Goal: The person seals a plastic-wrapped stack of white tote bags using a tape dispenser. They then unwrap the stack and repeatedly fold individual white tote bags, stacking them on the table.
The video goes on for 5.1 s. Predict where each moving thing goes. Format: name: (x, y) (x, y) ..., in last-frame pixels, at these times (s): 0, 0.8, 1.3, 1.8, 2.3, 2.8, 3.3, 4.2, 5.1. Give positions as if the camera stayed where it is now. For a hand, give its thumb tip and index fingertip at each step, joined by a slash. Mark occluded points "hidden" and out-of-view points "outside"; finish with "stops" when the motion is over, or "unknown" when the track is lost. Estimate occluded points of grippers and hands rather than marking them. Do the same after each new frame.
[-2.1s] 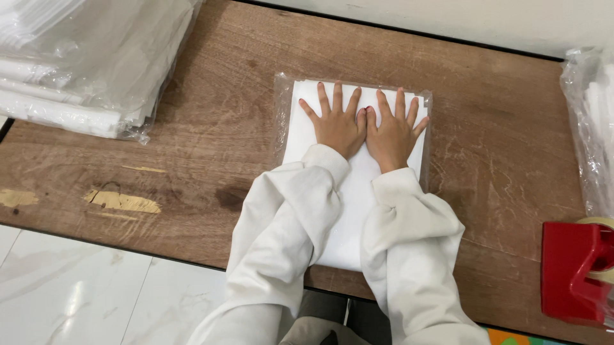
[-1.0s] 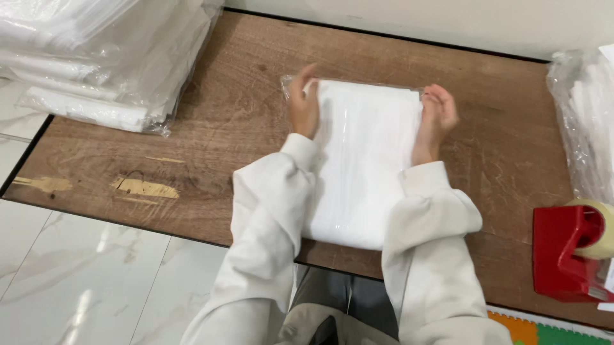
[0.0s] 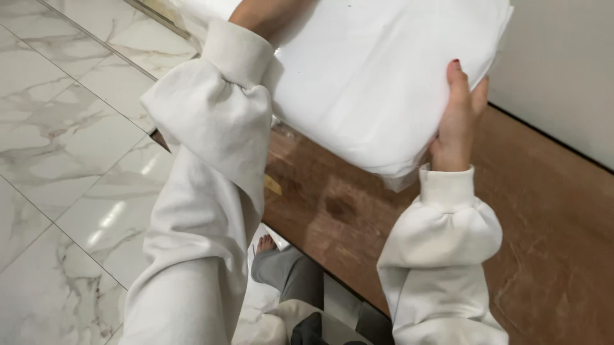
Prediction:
plastic-wrapped pack of white tote bags: (374, 62) outside outside outside stops
right hand: (455, 66)/(463, 58) outside outside outside outside outside (370, 15)/(391, 39) outside/(522, 343) outside

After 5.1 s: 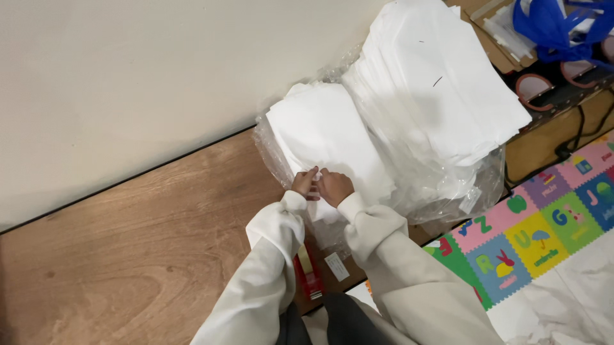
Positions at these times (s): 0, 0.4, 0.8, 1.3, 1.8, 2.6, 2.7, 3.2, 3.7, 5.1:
white tote bag: (326, 139) (324, 148) (328, 147) (324, 147) (308, 155) (218, 206) (214, 237) (139, 275) (169, 258) (189, 252)
left hand: (319, 167)/(310, 174) (297, 158)/(291, 163) (304, 142)/(291, 126) (282, 130)/(279, 118) (267, 149)/(266, 130) (134, 174)/(171, 172) (90, 196)/(137, 187) (84, 199)/(56, 168) (152, 199)/(139, 187) (316, 167)/(303, 159)
right hand: (321, 182)/(323, 177) (349, 164)/(369, 150) (374, 160)/(375, 156) (369, 133)/(365, 136) (355, 142)/(351, 141) (256, 180)/(245, 139) (255, 222)/(237, 196) (212, 265)/(197, 244) (214, 235)/(220, 208) (360, 153)/(374, 149)

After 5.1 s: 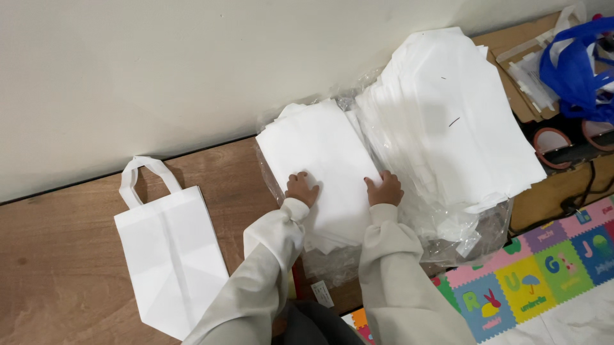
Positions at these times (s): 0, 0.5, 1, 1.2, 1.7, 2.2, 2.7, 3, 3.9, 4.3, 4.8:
white tote bag: (326, 168) (328, 176) (323, 178) (319, 176) (330, 189) (308, 179) (167, 285) (173, 270) (168, 256) stops
white tote bag: hidden hidden hidden hidden hidden hidden (319, 175) (319, 175) (319, 175) (319, 175) (332, 175)
left hand: (317, 187)/(305, 176) (278, 136)/(282, 142) (284, 105)/(269, 99) (293, 93)/(268, 64) (308, 125)/(276, 127) (248, 90)/(238, 81) (76, 173)/(63, 159) (98, 189)/(90, 179) (219, 211)/(212, 190) (295, 176)/(287, 168) (275, 152)/(264, 154)
right hand: (365, 179)/(380, 177) (379, 174)/(384, 171) (361, 194)/(366, 189) (358, 194)/(363, 189) (357, 190)/(362, 184) (349, 190)/(355, 182) (232, 272)/(231, 264) (223, 275)/(229, 263) (249, 241)/(256, 222) (350, 195)/(373, 185) (366, 189)/(378, 178)

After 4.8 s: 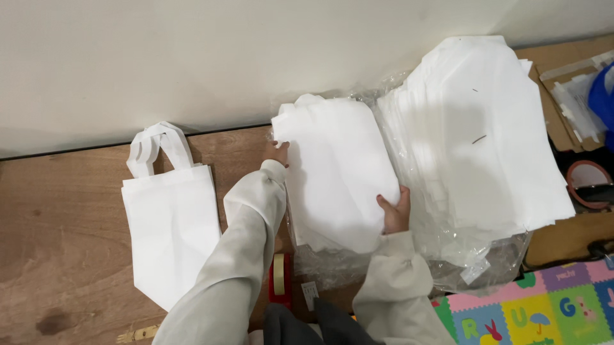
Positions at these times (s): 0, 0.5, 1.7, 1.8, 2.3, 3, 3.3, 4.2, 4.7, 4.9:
white tote bag: (341, 174) (336, 184) (186, 235) (160, 249) (164, 237) (170, 233) stops
left hand: (288, 143)/(277, 144) (312, 93)/(304, 104) (118, 100)/(126, 92) (113, 121)/(100, 103) (153, 149)/(123, 121) (171, 185)/(176, 168) (171, 169)/(170, 159) (309, 155)/(294, 156) (297, 94)/(305, 114) (319, 88)/(321, 99)
right hand: (373, 194)/(388, 185) (356, 220)/(370, 206) (269, 255)/(285, 240) (230, 269)/(244, 257) (211, 264)/(233, 252) (195, 256)/(222, 226) (209, 252)/(234, 227) (388, 196)/(406, 191) (354, 217)/(370, 212) (351, 215)/(369, 208)

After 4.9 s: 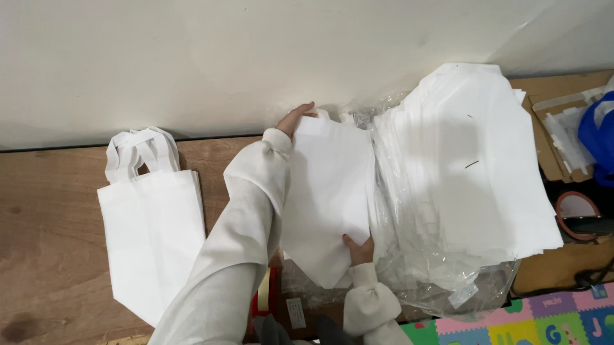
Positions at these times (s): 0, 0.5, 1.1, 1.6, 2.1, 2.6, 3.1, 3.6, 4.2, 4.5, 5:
white tote bag: (328, 199) (325, 197) (135, 227) (128, 250) (138, 241) (138, 241) (138, 241) (138, 241) (138, 241) (138, 241) hidden
white tote bag: hidden hidden (316, 201) (316, 201) (316, 201) (316, 201) (322, 195) (339, 187) (334, 159) (194, 210) (134, 248)
left hand: (314, 104)/(317, 114) (314, 106)/(298, 59) (74, 98)/(58, 79) (133, 170)/(119, 143) (179, 204)/(181, 181) (239, 185)/(246, 178) (302, 206)/(285, 197) (304, 197)/(289, 176) (291, 194)/(295, 179) (175, 232)/(175, 222) (150, 245)/(136, 218)
right hand: (340, 233)/(359, 226) (348, 226)/(372, 217) (198, 263)/(217, 250) (149, 284)/(165, 238) (130, 268)/(149, 250) (317, 170)/(323, 159) (341, 162)/(371, 153) (378, 144)/(388, 138) (394, 126)/(389, 98) (196, 130)/(198, 112) (139, 167)/(141, 144)

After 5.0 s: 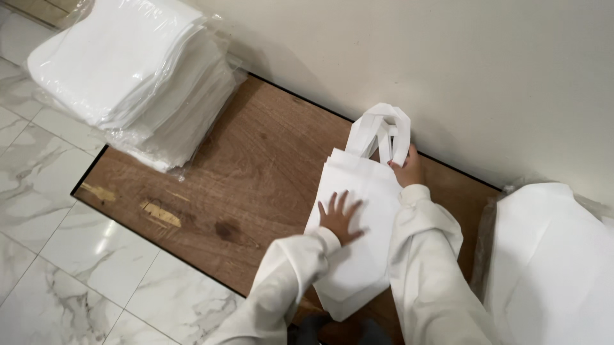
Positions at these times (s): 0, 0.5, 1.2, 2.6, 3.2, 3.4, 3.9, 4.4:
white tote bag: (355, 230) (353, 216) (353, 216) (353, 216) hidden hidden hidden hidden
white tote bag: (566, 278) (566, 278) (566, 278) (568, 284) (363, 230) (346, 229) (355, 227) (355, 227)
left hand: (363, 234)/(360, 202) (361, 270)/(367, 227) (464, 252)/(446, 243) (499, 267)/(513, 247) (330, 206)/(324, 211) (321, 203)/(308, 192) (374, 240)/(377, 192) (363, 233)/(364, 196)
right hand: (391, 163)/(404, 144) (384, 166)/(390, 159) (599, 270)/outside outside (405, 168)/(420, 139) (390, 178)/(402, 153) (390, 173)/(406, 158) (425, 183)/(436, 165)

